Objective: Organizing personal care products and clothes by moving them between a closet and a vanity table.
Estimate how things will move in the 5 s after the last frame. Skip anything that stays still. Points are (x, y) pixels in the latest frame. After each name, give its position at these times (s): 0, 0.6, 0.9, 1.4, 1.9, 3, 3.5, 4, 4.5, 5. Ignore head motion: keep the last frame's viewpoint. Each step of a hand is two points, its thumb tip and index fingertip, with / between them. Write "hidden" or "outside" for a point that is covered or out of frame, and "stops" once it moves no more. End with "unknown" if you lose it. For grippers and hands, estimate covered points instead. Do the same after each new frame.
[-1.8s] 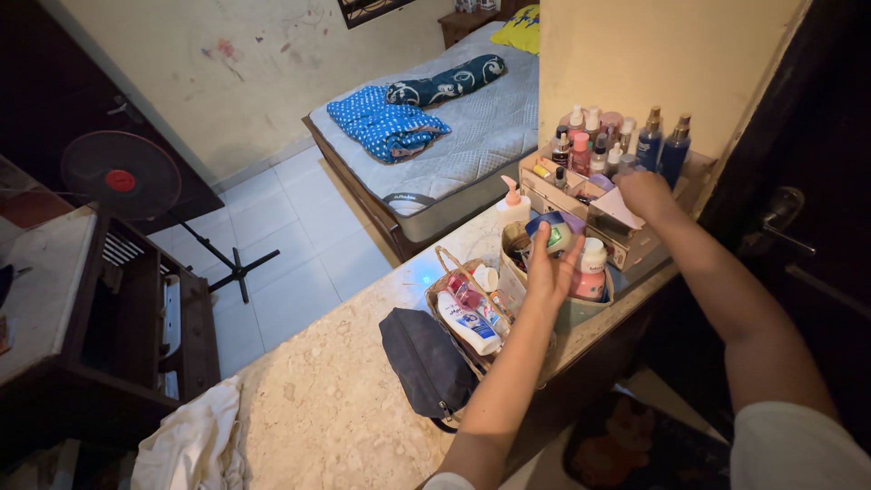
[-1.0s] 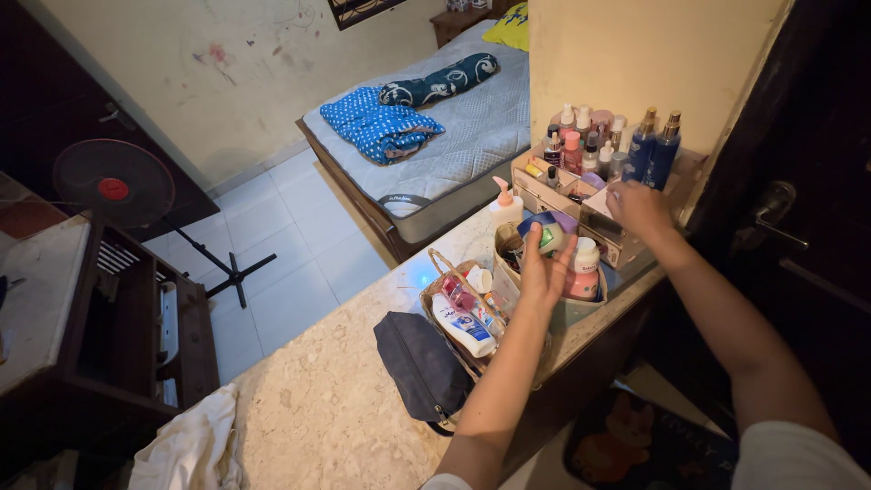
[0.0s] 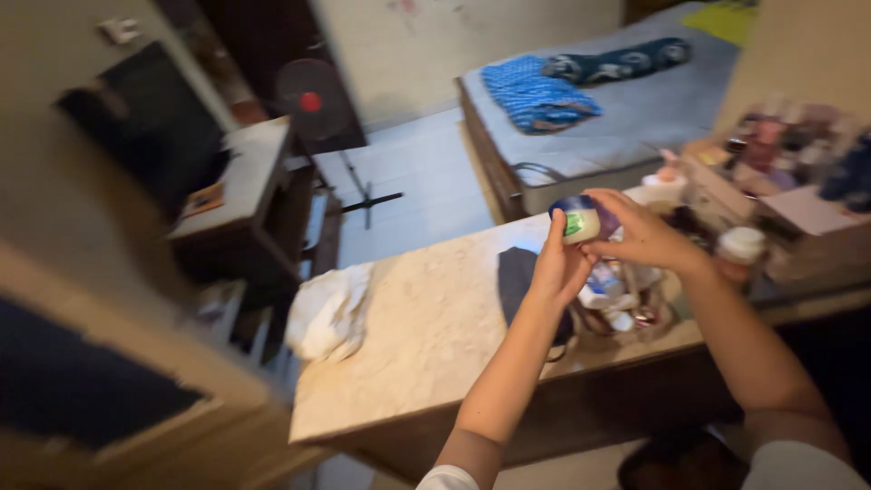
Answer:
blue-lidded Vaseline jar: (576, 220) (357, 331) (267, 394) outside outside outside outside outside hidden hidden
purple-lidded cream jar: (604, 220) (376, 328) (272, 393) (97, 472) outside outside outside outside outside outside
left hand: (556, 207)/(583, 213) (331, 329)/(355, 331) (238, 396)/(263, 393) outside outside outside outside outside unknown
right hand: (588, 248)/(581, 199) (382, 356)/(365, 309) (286, 414)/(256, 376) (107, 470)/(74, 451) outside outside outside outside unknown

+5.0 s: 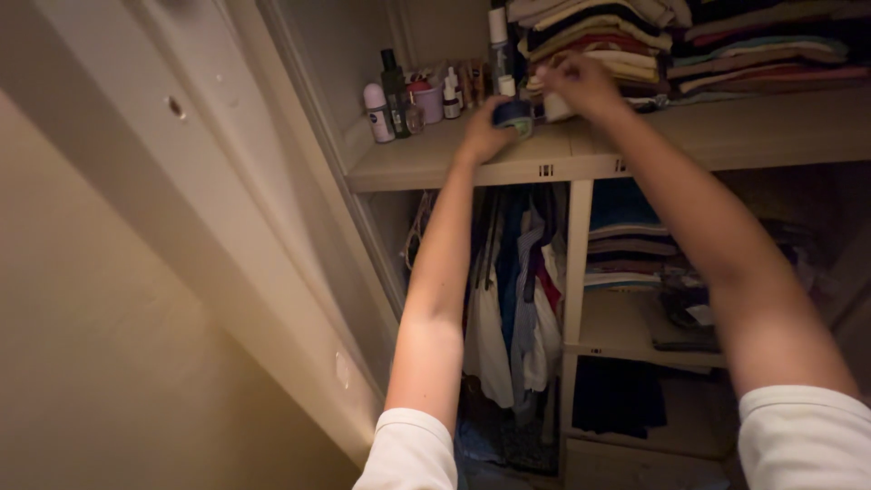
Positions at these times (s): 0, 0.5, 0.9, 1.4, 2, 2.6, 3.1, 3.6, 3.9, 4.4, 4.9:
blue-lidded Vaseline jar: (513, 118) (480, 117) (493, 117) (491, 121) (490, 121) (495, 122) (492, 134) stops
purple-lidded cream jar: (557, 101) (555, 126) (540, 120) (523, 122) (520, 124) (525, 124) (526, 123) (525, 138) stops
left hand: (516, 134)/(510, 100) (489, 131)/(479, 104) (485, 133)/(482, 94) (475, 131)/(478, 103) (474, 131)/(478, 109) (467, 117)/(474, 108) (469, 117)/(477, 109) (472, 94)/(476, 95) (536, 228)/(547, 225) (592, 378)/(611, 372) (709, 489)/(704, 453)
right hand: (539, 71)/(554, 82) (544, 129)/(539, 110) (551, 121)/(530, 109) (545, 98)/(534, 92) (522, 118)/(528, 110) (527, 108)/(537, 108) (528, 111)/(529, 99) (581, 59)/(593, 92) (600, 208)/(592, 219) (623, 415)/(620, 384) (683, 441)/(642, 440)

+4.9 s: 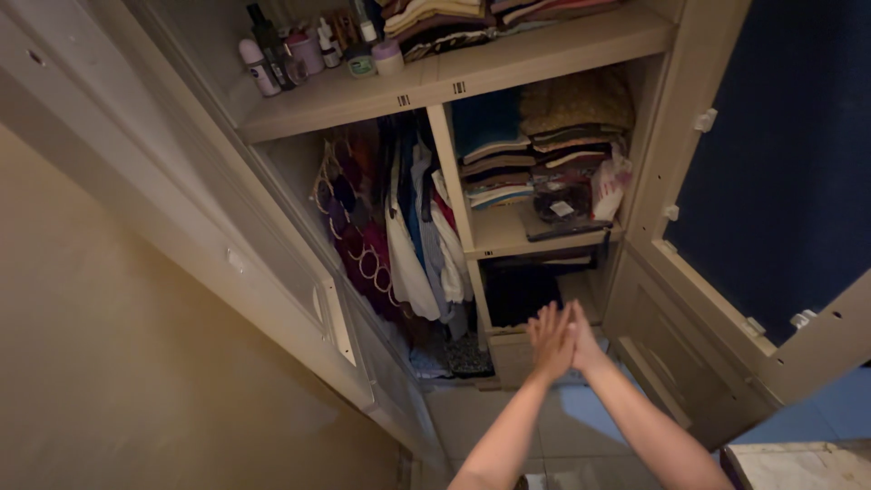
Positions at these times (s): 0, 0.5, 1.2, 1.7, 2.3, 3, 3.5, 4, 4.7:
solid cream closet door: (218, 211) (218, 211) (218, 211) (218, 211) (218, 211) (218, 211) (218, 211) (218, 211) (247, 265)
left hand: (573, 325)/(571, 302) (520, 306)/(531, 316) (508, 282)/(510, 274) (509, 289)/(524, 298) (517, 352)/(512, 343) (446, 386)/(438, 380) (439, 402)/(433, 396) (444, 408)/(439, 402) (413, 428)/(400, 431)
right hand: (559, 299)/(534, 309) (543, 251)/(544, 271) (554, 166)/(559, 121) (564, 232)/(559, 225) (576, 330)/(571, 324) (556, 384)/(554, 380) (547, 392)/(545, 391) (553, 398)/(552, 396) (559, 399)/(558, 396)

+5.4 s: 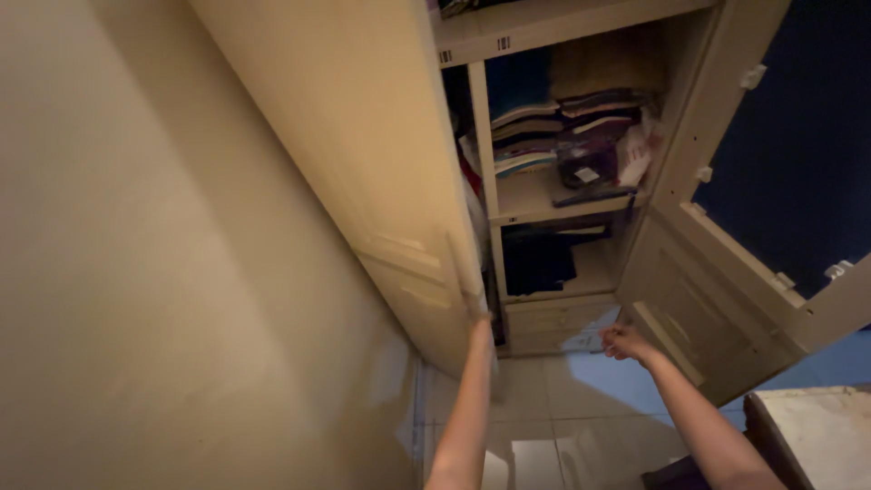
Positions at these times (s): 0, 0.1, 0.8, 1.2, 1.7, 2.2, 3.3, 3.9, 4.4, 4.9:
solid cream closet door: (381, 163) (386, 163) (379, 140) (376, 143) (371, 137) (366, 136) (377, 105) (377, 105) hidden hidden
left hand: (488, 305)/(478, 310) (479, 279)/(481, 286) (477, 188)/(478, 210) (476, 193)/(479, 213) (462, 200)/(462, 221) (470, 214)/(471, 236) (577, 266)/(590, 275) (740, 365)/(743, 371) outside outside
right hand: (603, 335)/(599, 334) (608, 331)/(604, 332) (626, 300)/(623, 297) (617, 297)/(613, 294) (631, 302)/(626, 300) (611, 309)/(608, 307) (676, 339)/(667, 338) outside outside unknown

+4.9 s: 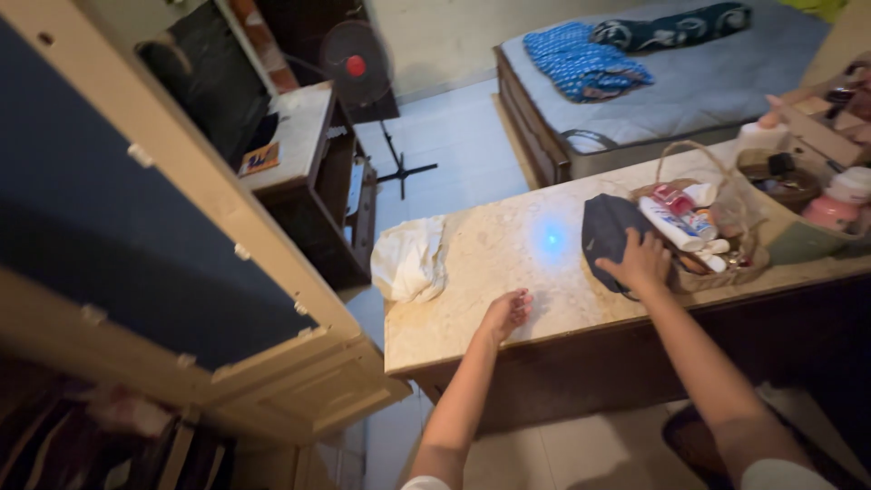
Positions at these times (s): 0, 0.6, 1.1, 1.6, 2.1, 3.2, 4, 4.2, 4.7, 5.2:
clear pink bottle: (676, 201) (676, 201) (676, 201) (667, 197) (647, 193) outside stops
left hand: (523, 289)/(529, 288) (537, 290)/(544, 292) (573, 279)/(581, 281) (609, 255)/(617, 253) (640, 204)/(631, 209) (753, 138)/(751, 119) (764, 136)/(768, 119) (756, 139)/(761, 123) (732, 143)/(735, 129) (659, 215)/(642, 208)
right hand: (599, 259)/(630, 229) (607, 263)/(607, 238) (641, 258)/(653, 281) (663, 208)/(682, 200) (661, 201)/(672, 199) outside (818, 203)/(833, 168) (819, 205)/(832, 173) (798, 188)/(812, 159) (684, 221)/(684, 217)

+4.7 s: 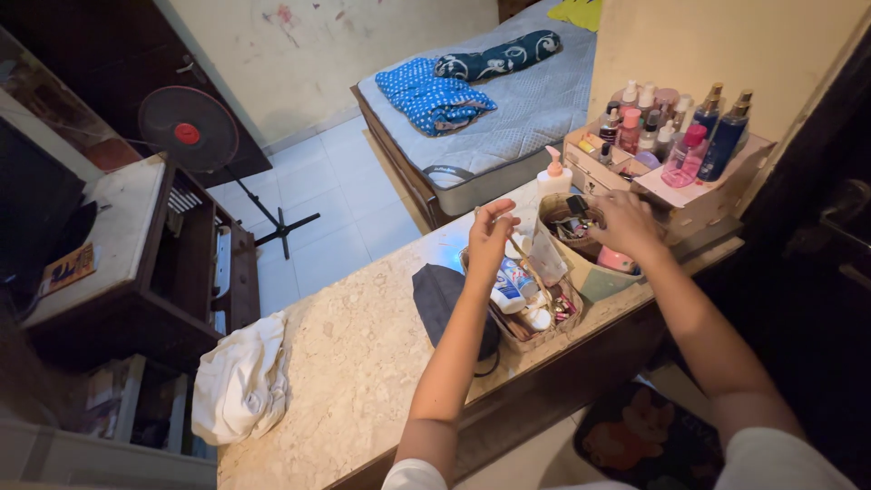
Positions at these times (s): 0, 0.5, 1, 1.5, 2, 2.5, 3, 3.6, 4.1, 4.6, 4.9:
white lotion bottle with blue label: (504, 290) (495, 285) (488, 283) (454, 253) (450, 257) (461, 262) (500, 284) (488, 266) stops
small blue bottle: (520, 279) (520, 279) (504, 280) (500, 253) (502, 255) (505, 253) (518, 247) stops
left hand: (509, 217)/(509, 202) (489, 272)/(476, 264) (499, 280)/(470, 255) (456, 249)/(444, 251) (453, 252)/(440, 255) (464, 255)/(450, 258) (507, 278)/(482, 263) (514, 277)/(496, 262) (540, 289)/(521, 264) (542, 289)/(528, 270) (539, 291)/(529, 273)
right hand: (588, 233)/(592, 203) (509, 277)/(510, 269) (508, 289)/(508, 267) (509, 274)/(521, 262) (527, 302)/(517, 294) (547, 292)/(547, 284) (533, 226)/(533, 214) (497, 240)/(495, 235) (540, 170)/(563, 137) (537, 186)/(548, 142) (545, 186)/(555, 144)

